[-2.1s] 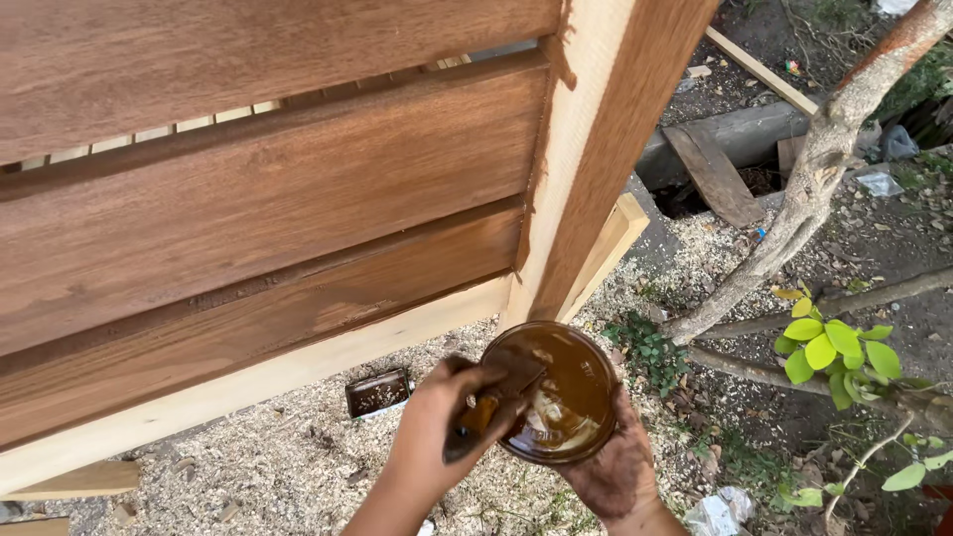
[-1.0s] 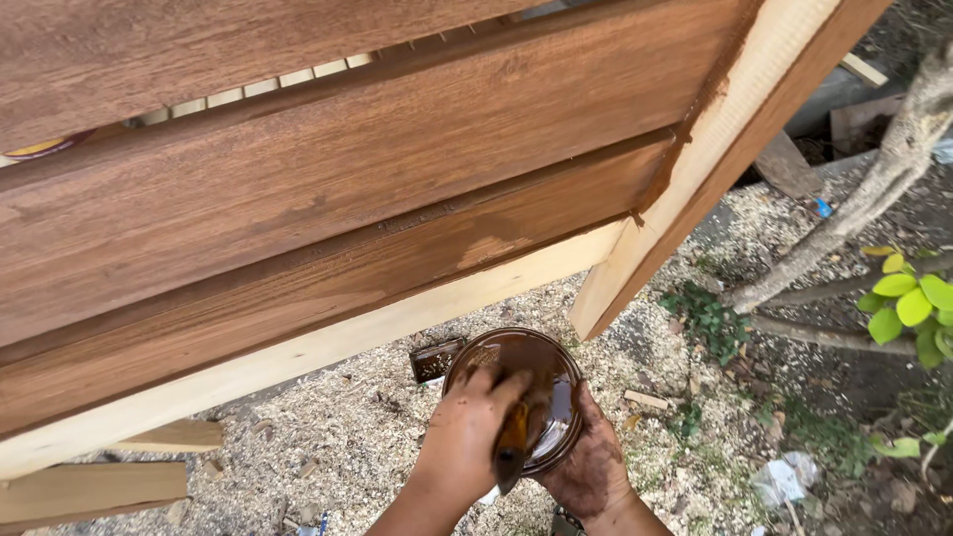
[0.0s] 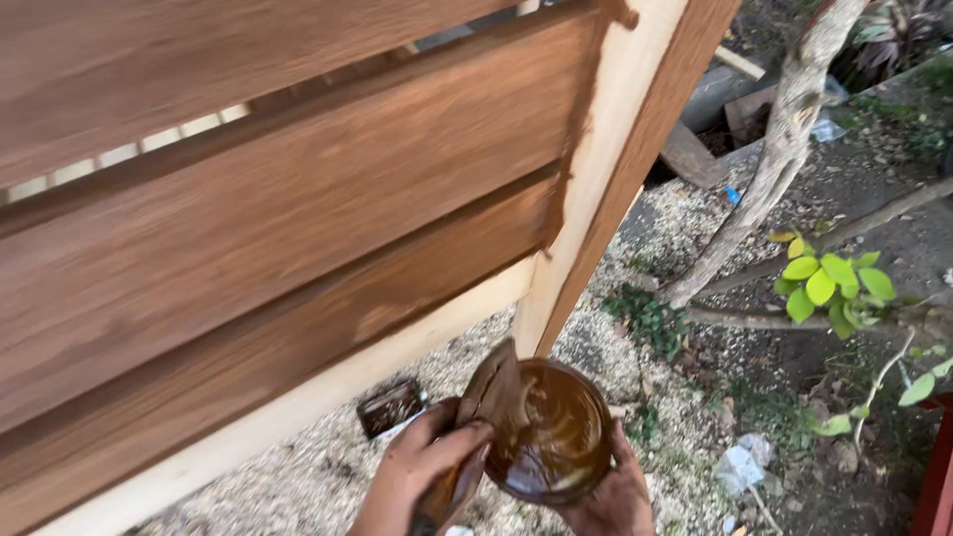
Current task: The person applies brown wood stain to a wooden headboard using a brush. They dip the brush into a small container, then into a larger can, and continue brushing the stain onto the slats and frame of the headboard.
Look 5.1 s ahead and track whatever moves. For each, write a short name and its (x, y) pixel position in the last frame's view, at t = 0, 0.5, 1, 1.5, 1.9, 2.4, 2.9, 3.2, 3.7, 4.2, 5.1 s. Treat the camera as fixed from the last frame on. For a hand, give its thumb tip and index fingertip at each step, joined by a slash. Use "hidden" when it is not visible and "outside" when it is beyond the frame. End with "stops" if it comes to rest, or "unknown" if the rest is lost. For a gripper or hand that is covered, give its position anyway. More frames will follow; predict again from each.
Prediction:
paintbrush with orange handle: (469, 436) (509, 345) (505, 340) (498, 358) (507, 336) (510, 347) (419, 385) (461, 357) (341, 437) (467, 361) (496, 355)
round metal can lid: (545, 430) (566, 412) (568, 422) (572, 428) (573, 427) (572, 421) (549, 419) (554, 423) (521, 424) (547, 426) (584, 421)
left hand: (466, 465)/(482, 431) (508, 373)/(517, 351) (509, 350)/(517, 331) (503, 375)/(509, 355) (512, 350)/(524, 324) (511, 364)/(522, 342) (424, 403)/(431, 378) (469, 375)/(479, 357) (349, 452)/(355, 423) (466, 388)/(479, 365) (502, 371)/(504, 354)
right hand: (620, 430)/(576, 414) (633, 396)/(591, 392) (634, 407)/(594, 399) (635, 410)/(602, 407) (639, 413)/(602, 407) (639, 404)/(599, 397) (616, 402)/(574, 396) (623, 405)/(579, 399) (587, 402)/(550, 393) (613, 403)/(572, 398) (657, 407)/(611, 402)

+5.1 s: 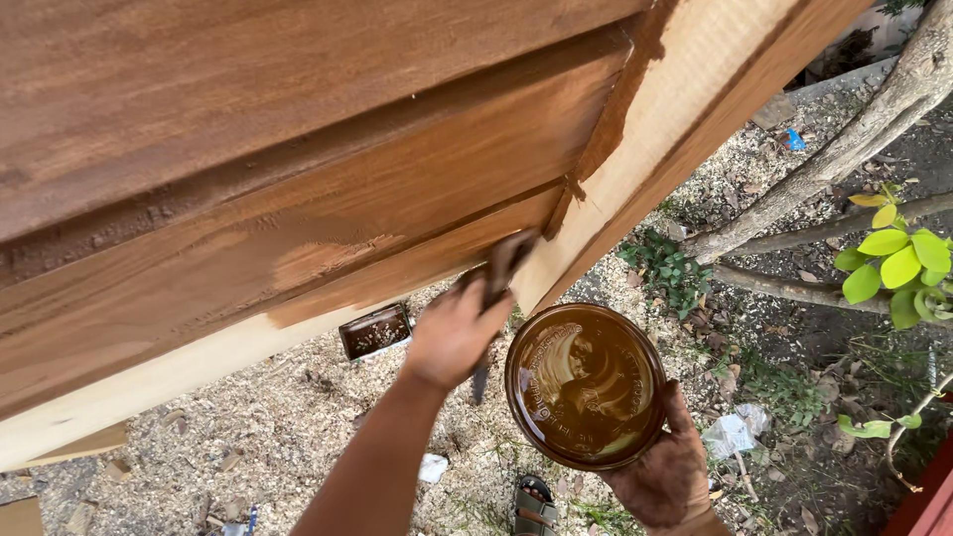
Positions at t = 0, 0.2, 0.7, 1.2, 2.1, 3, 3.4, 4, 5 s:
paintbrush with orange handle: (494, 298) (487, 299) (493, 299) (357, 378) (370, 446) outside outside hidden outside
round metal can lid: (585, 386) (585, 386) (586, 386) (561, 378) (491, 386) outside outside outside outside
left hand: (499, 317)/(505, 298) (485, 316)/(491, 297) (485, 320)/(499, 297) (369, 389)/(374, 364) (383, 449)/(371, 401) outside unknown
right hand: (676, 386)/(621, 368) (677, 378)/(616, 359) (675, 377)/(618, 360) (647, 370)/(597, 353) (561, 358)/(519, 349) outside outside outside outside

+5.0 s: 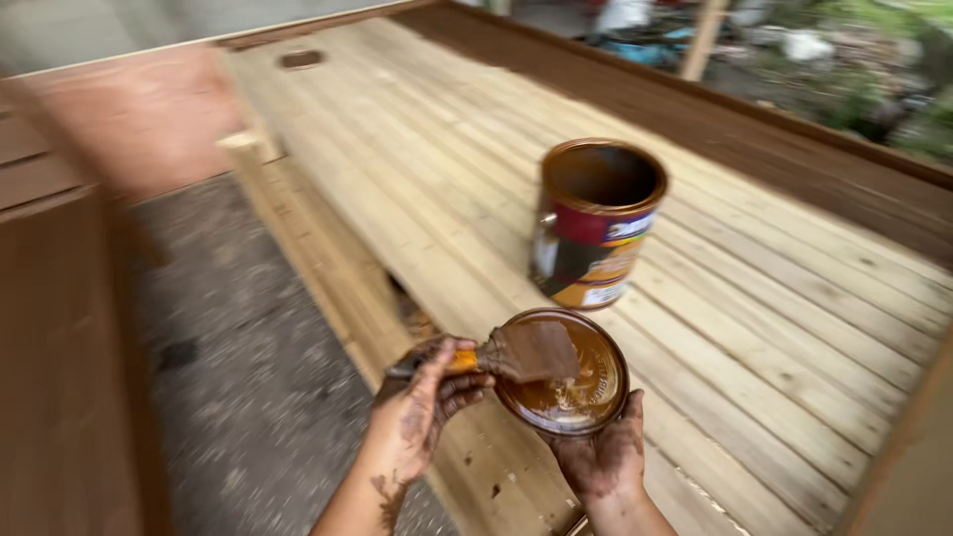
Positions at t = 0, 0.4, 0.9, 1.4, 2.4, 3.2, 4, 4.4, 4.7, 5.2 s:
paintbrush with orange handle: (491, 357) (590, 170) (615, 215) (633, 248) (627, 297) (615, 378) (615, 386) (606, 358) (593, 354) (613, 232)
round metal can lid: (558, 372) (640, 398) (656, 431) (656, 399) (661, 386) (642, 424) (629, 399) stops
left hand: (448, 342)/(467, 346) (596, 171)/(592, 162) (647, 277)/(661, 284) (654, 240)/(655, 241) (599, 278)/(608, 282) (576, 368)/(609, 370) (582, 370)/(581, 374) (581, 348)/(600, 355) (576, 341)/(586, 354) (598, 212)/(600, 212)
right hand: (638, 389)/(576, 356) (728, 442)/(671, 407) (743, 524)/(704, 473) (752, 495)/(706, 432) (733, 474)/(699, 412) (691, 483)/(697, 493) (576, 458)/(707, 476) (581, 453)/(716, 470) (572, 453)/(716, 465) (577, 444)/(714, 448)

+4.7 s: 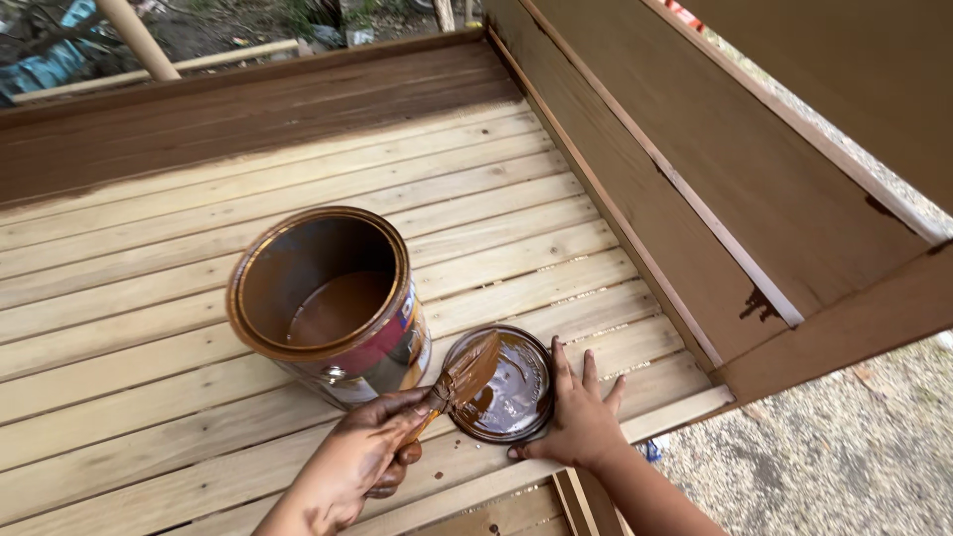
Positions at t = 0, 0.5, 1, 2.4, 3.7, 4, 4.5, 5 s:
paintbrush with orange handle: (442, 393) (334, 297) (342, 287) (469, 407) (472, 413) (470, 423) (494, 419) (693, 456)
round metal can lid: (497, 384) (497, 384) (497, 384) (497, 384) (505, 389) (506, 393) (551, 401) (701, 474)
left hand: (424, 406)/(435, 398) (302, 298)/(297, 293) (326, 295)/(324, 292) (459, 427)/(462, 412) (454, 434)/(456, 422) (462, 446)/(465, 420) (464, 499)/(495, 417) (672, 498)/(711, 441)
right hand: (512, 462)/(562, 342) (503, 450)/(554, 336) (503, 445)/(559, 335) (506, 453)/(562, 340) (555, 338)/(538, 350) (560, 345)/(534, 354) (632, 376)/(579, 374) (796, 459)/(731, 438)

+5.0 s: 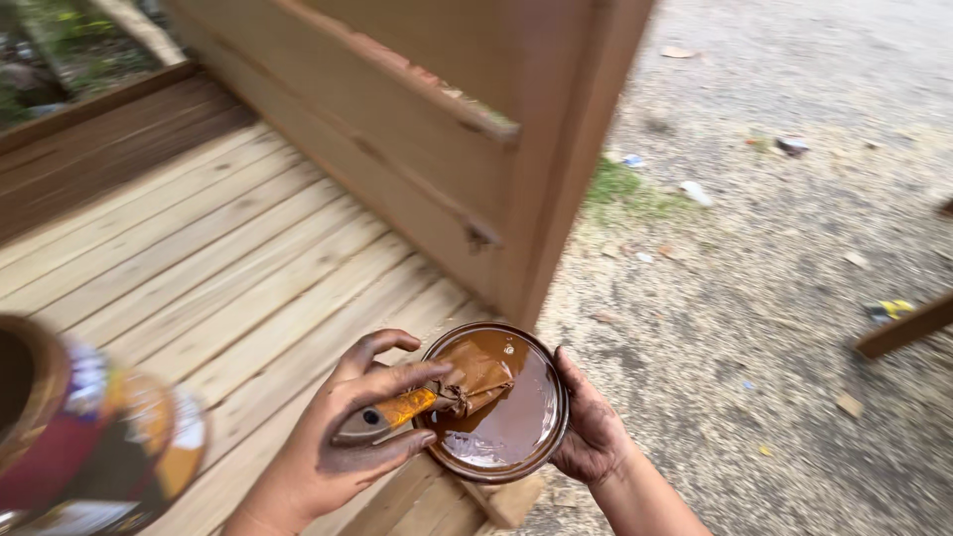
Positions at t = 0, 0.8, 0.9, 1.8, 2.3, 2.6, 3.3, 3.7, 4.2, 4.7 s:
paintbrush with orange handle: (429, 398) (773, 274) (767, 258) (705, 123) (575, 93) (507, 95) (431, 103) (405, 75) (422, 139) (420, 227)
round metal can lid: (490, 402) (755, 347) (767, 334) (727, 177) (617, 111) (545, 115) (453, 103) (421, 86) (402, 133) (390, 229)
left hand: (426, 443)/(436, 378) (793, 288)/(802, 270) (788, 281)/(794, 263) (720, 128)/(721, 114) (589, 85)/(572, 82) (523, 84)/(506, 86) (443, 97)/(431, 94) (413, 70)/(404, 69) (424, 133)/(410, 130) (427, 224)/(419, 219)
right hand: (562, 350)/(515, 358) (832, 338)/(775, 325) (845, 328)/(789, 314) (780, 167)/(747, 168) (648, 82)/(621, 98) (572, 84)/(548, 103) (469, 67)/(449, 90) (426, 51)/(411, 72) (394, 96)/(386, 121) (371, 190)/(368, 214)

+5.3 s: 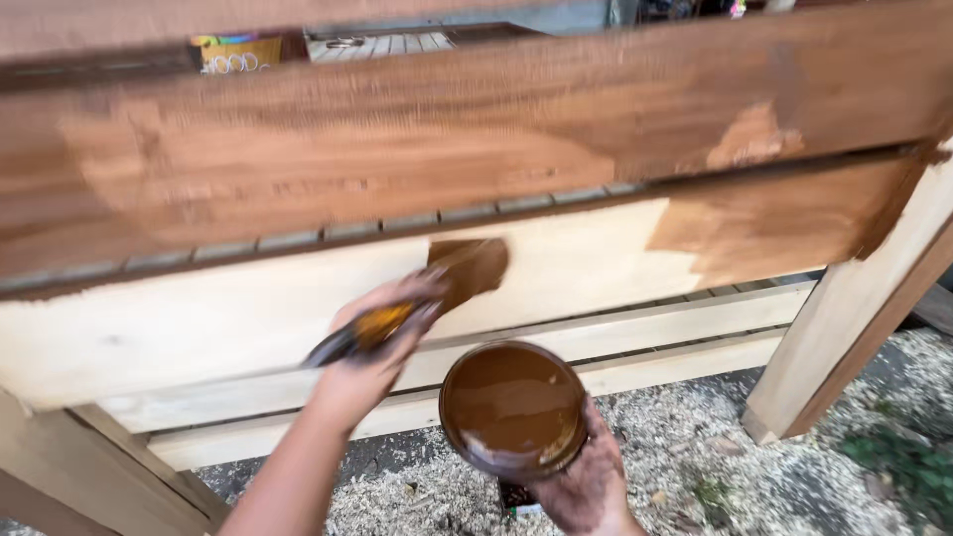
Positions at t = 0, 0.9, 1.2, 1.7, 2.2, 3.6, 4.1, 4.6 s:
paintbrush with orange handle: (410, 305) (8, 406) (444, 312) (532, 313) (338, 357) (608, 341) (511, 319) (455, 357)
round metal can lid: (514, 409) (467, 383) (522, 388) (551, 406) (539, 401) (576, 403) (579, 408) (587, 413)
left hand: (430, 312)/(437, 297) (42, 384)/(38, 366) (457, 340)/(470, 288) (535, 329)/(549, 295) (350, 352)/(360, 328) (604, 380)/(618, 332) (531, 332)/(530, 297) (478, 355)/(474, 331)
right hand: (585, 404)/(547, 386) (531, 379)/(499, 358) (574, 379)/(541, 366) (609, 403)/(573, 383) (604, 398)/(575, 380) (643, 402)/(608, 375) (646, 409)/(613, 389) (655, 410)/(617, 393)

